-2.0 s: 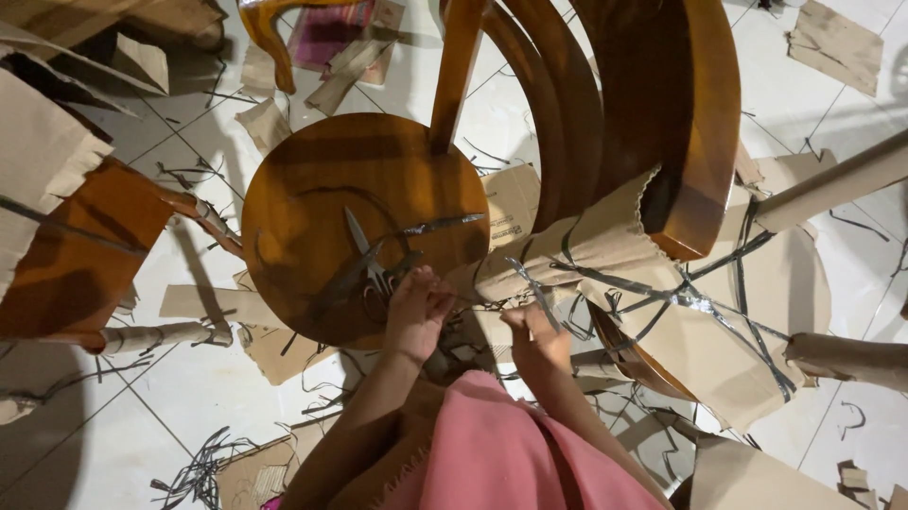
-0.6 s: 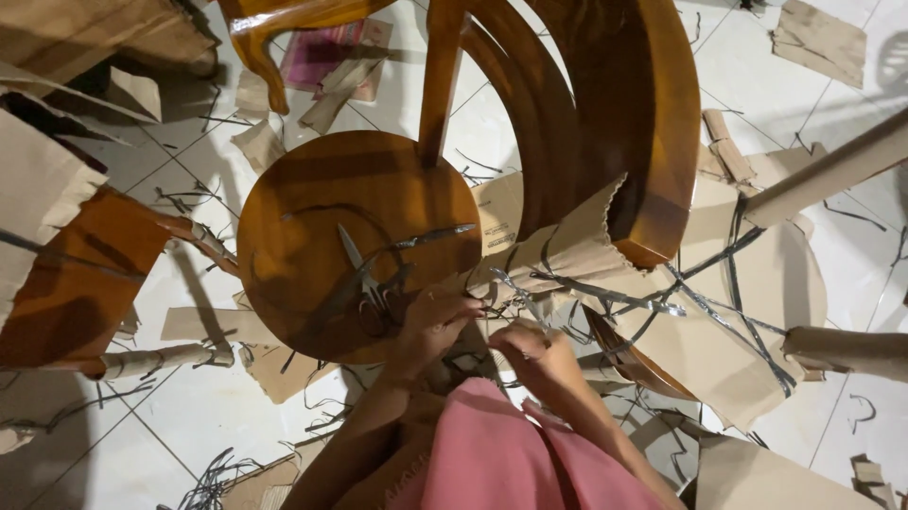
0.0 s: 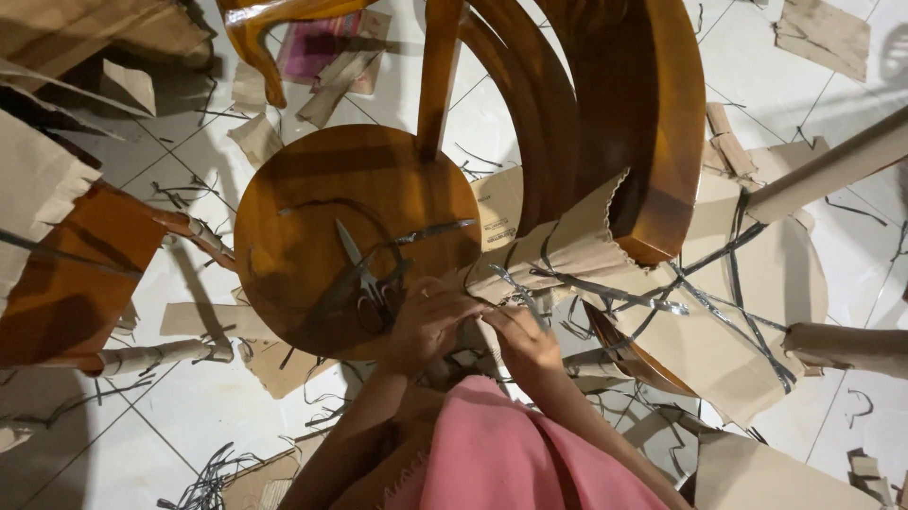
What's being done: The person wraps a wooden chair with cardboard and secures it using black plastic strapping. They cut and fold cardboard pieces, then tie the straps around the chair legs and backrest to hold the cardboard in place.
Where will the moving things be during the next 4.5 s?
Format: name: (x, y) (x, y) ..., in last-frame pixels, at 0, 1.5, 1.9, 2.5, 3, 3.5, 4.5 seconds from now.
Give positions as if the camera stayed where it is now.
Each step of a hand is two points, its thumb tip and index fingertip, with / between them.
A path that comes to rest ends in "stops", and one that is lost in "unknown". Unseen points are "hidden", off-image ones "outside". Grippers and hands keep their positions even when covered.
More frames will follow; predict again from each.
left hand: (462, 305)/(484, 312) (480, 346)/(483, 321) (476, 316)/(472, 299) (478, 313)/(467, 307) (455, 315)/(446, 299) (468, 303)/(470, 301) (442, 318)/(440, 304)
right hand: (500, 319)/(486, 320) (475, 311)/(471, 307) (480, 309)/(475, 305) (489, 312)/(487, 310) (500, 310)/(498, 310) (495, 313)/(493, 310) (478, 362)/(477, 362)

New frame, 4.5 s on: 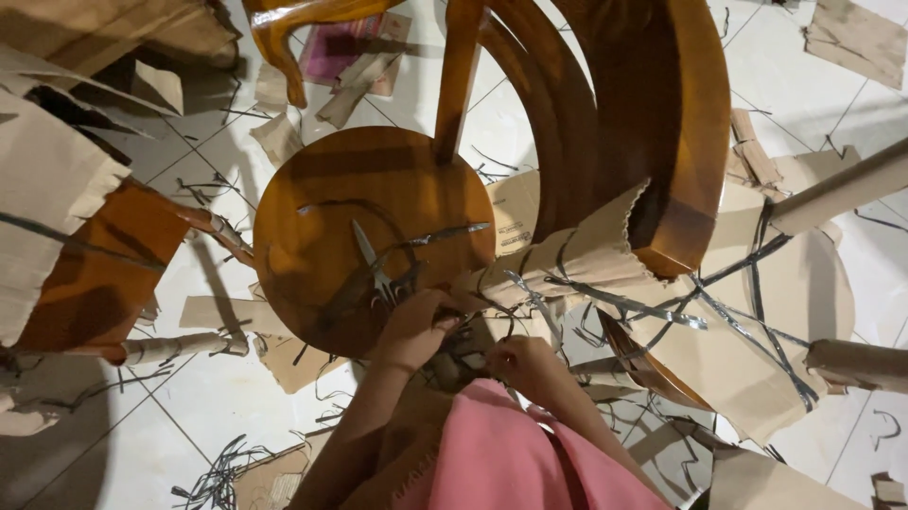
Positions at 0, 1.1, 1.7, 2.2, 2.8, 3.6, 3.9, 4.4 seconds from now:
black plastic strap piece: (433, 237) (468, 327) (483, 324) (488, 325) (505, 334) (511, 334) stops
left hand: (455, 317)/(454, 303) (443, 359)/(453, 338) (474, 332)/(475, 304) (479, 311)/(474, 301) (498, 337)/(497, 328) stops
right hand: (490, 362)/(489, 362) (473, 341)/(467, 306) (480, 347)/(473, 351) (494, 337)/(491, 338) (512, 329)/(511, 345) (516, 336)/(508, 342) (514, 333)/(514, 350) (516, 333)/(523, 355)

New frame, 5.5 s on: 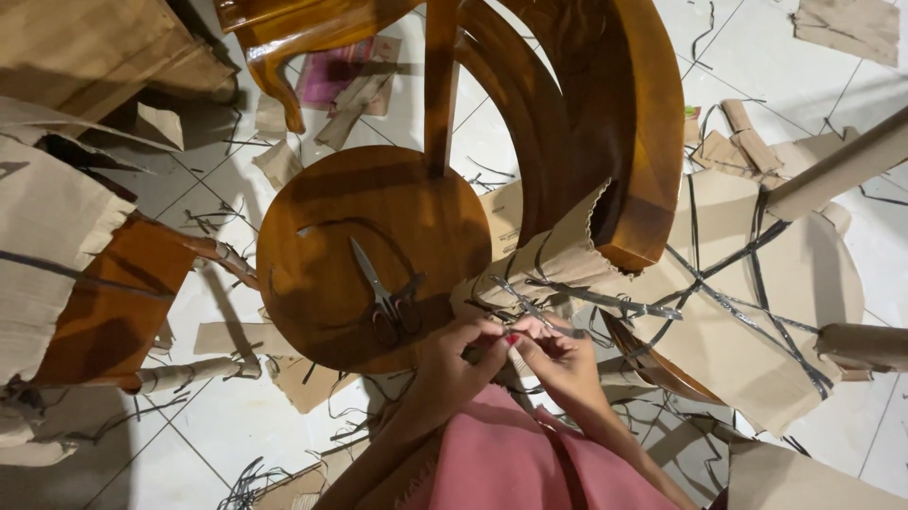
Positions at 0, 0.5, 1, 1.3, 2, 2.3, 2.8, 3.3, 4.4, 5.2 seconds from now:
black plastic strap piece: (508, 337) (509, 344) (502, 347) (498, 348) (509, 363) (535, 394) (523, 380) (470, 381) (424, 335) hidden
left hand: (502, 341)/(503, 335) (499, 344)/(503, 337) (484, 330)/(482, 328) (453, 311)/(468, 318) (472, 315)/(481, 324) (501, 381)/(503, 384) (498, 413)/(495, 403) (435, 342)/(419, 388) (405, 356)/(413, 314) (354, 352)/(337, 325)
right hand: (519, 341)/(508, 334) (518, 348)/(511, 343) (542, 340)/(538, 346) (539, 339)/(531, 346) (527, 353)/(523, 364) (576, 333)/(561, 342) (562, 344)/(542, 358) (510, 378)/(530, 394) (443, 330)/(428, 320) (376, 333)/(372, 274)

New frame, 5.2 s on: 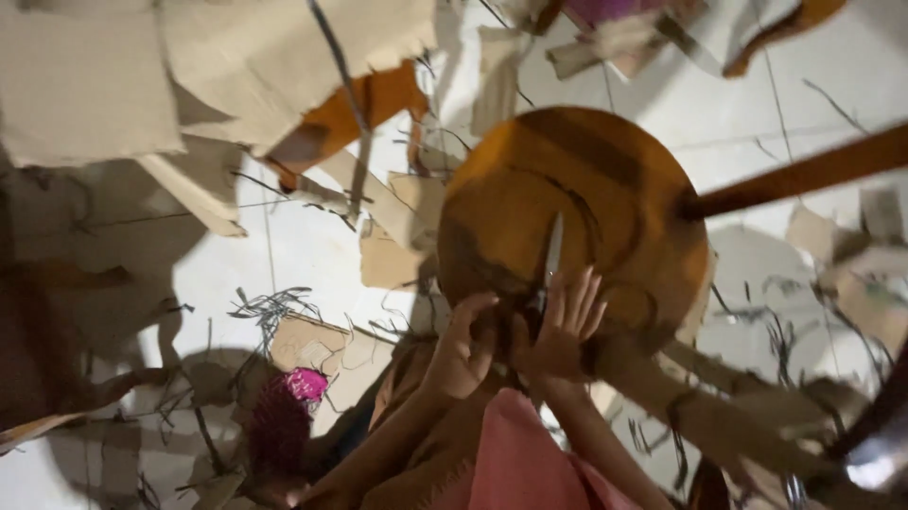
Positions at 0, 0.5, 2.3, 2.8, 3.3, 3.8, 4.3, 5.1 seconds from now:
long corrugated cardboard strip: hidden outside outside outside outside outside (451, 112) (633, 272)
left hand: (488, 328)/(491, 291) (479, 277)/(490, 248) (144, 182)/(99, 172) outside (244, 141)/(217, 94) (281, 164)/(267, 97) (365, 135)/(351, 109) (670, 330)/(677, 290)
right hand: (513, 321)/(559, 273) (500, 291)/(523, 257) (257, 67)/(241, 34) (115, 92)/(111, 76) (206, 96)/(168, 30) outside (598, 170)/(587, 158) (602, 346)/(612, 325)

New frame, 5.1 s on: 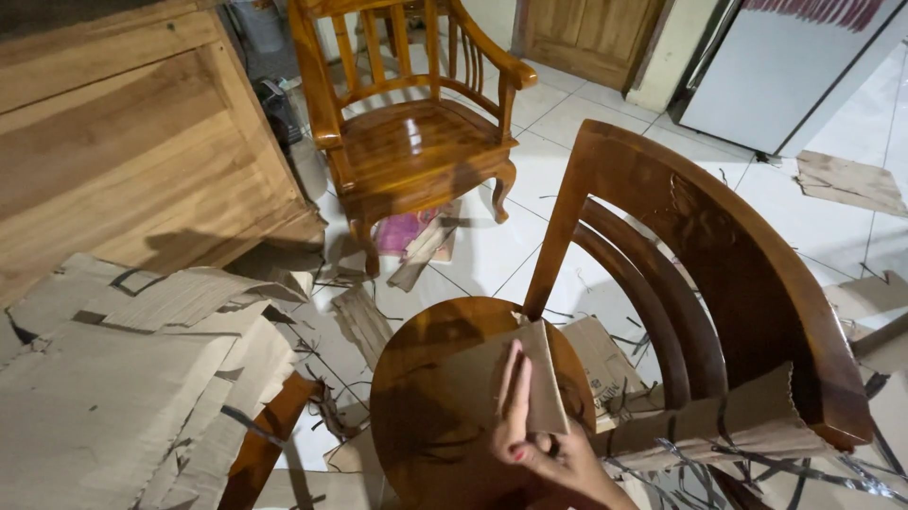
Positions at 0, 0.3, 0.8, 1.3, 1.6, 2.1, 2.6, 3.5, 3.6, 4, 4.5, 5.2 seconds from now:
wooden chair with round seat: (539, 371) (539, 371) (548, 369) (540, 368) (542, 361) (526, 353) (507, 338) (519, 333) (517, 332) (516, 324) stops
scissors with red and black handles: hidden hidden (525, 410) (525, 410) (525, 410) (525, 410) (525, 410) (525, 410) (525, 410) (525, 410) (555, 390) (538, 357)
left hand: (556, 403)/(530, 378) (489, 442)/(484, 396) (406, 421)/(370, 414) (399, 409)/(376, 430) (401, 410)/(387, 428) (395, 427)/(393, 454) (407, 443)/(408, 470) (431, 438)/(413, 453) (433, 445)/(416, 458) (456, 452)/(458, 464) (421, 396)/(412, 408) (426, 398)/(402, 423)
right hand: (519, 450)/(516, 431) (567, 377)/(576, 408) outside (581, 474)/(584, 489) (589, 449)/(590, 452) (587, 431)/(583, 430) (587, 389)/(609, 416) (601, 357)/(622, 367) (602, 358)/(598, 340) (605, 337)/(607, 313) (497, 459)/(511, 407) (561, 412)/(559, 410)

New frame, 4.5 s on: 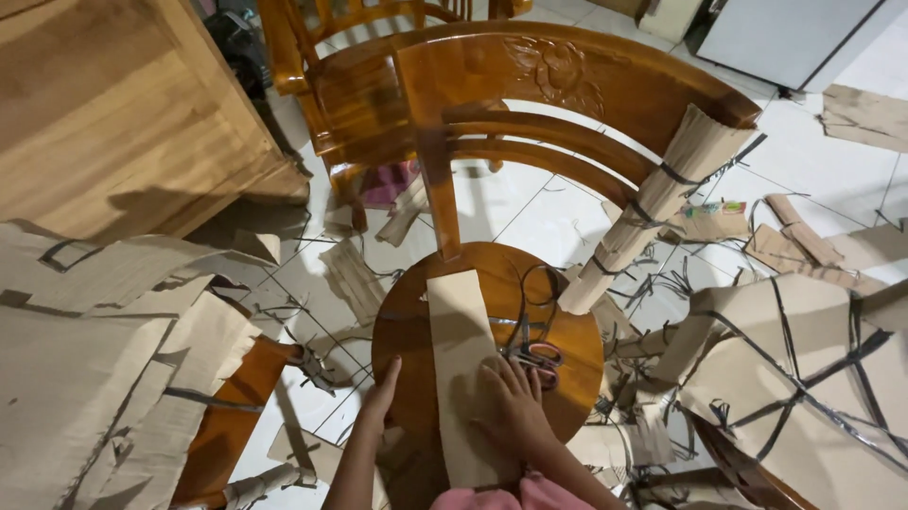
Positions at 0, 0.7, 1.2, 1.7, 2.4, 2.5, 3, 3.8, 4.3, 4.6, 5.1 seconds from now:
wooden chair with round seat: (499, 283) (495, 282) (500, 282) (503, 286) (509, 284) (505, 280) (481, 269) (487, 265) (483, 262) (477, 263) (470, 271)
long corrugated cardboard strip: (468, 375) (468, 375) (468, 375) (468, 375) (468, 375) (468, 375) (468, 375) (468, 375) (468, 375) (509, 310) (485, 335)
scissors with red and black handles: (525, 358) (519, 314) stops
left hand: (397, 357)/(392, 367) (403, 358)/(382, 381) (395, 335)/(389, 362) (418, 391)/(418, 420) (453, 249)/(424, 237) (446, 225)/(420, 228) (411, 221)/(385, 216) (410, 217)/(380, 206) (391, 225)/(365, 213) (405, 222)/(376, 206) (404, 226)/(371, 215)
right hand: (471, 420)/(486, 369) (541, 371)/(539, 369) (573, 383)/(594, 376) (598, 355)/(618, 343) (585, 399)/(622, 383) (584, 398)/(616, 394) (581, 343)/(608, 342) (608, 374)/(606, 364) (573, 417)/(602, 405) (527, 436)/(530, 397) (484, 461)/(479, 407)

